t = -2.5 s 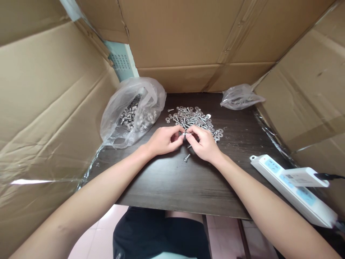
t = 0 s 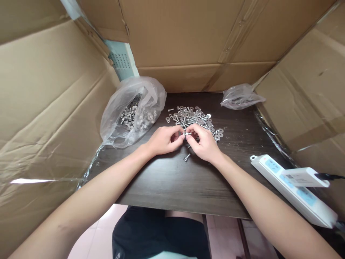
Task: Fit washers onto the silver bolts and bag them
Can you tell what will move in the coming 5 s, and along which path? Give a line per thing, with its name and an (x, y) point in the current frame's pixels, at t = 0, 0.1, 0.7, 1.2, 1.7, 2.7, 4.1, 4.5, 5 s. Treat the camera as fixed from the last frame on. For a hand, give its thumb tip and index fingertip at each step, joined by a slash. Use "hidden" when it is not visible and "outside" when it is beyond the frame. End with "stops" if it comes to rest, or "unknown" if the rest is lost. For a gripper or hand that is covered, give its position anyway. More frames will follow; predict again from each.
right hand: (188, 135)/(188, 136) (187, 134)/(188, 138) (188, 135)/(188, 137) (187, 131)/(194, 142) (186, 133)/(191, 141) (187, 130)/(195, 142) (187, 132)/(192, 140) (187, 131)/(196, 143) (187, 133)/(189, 139)

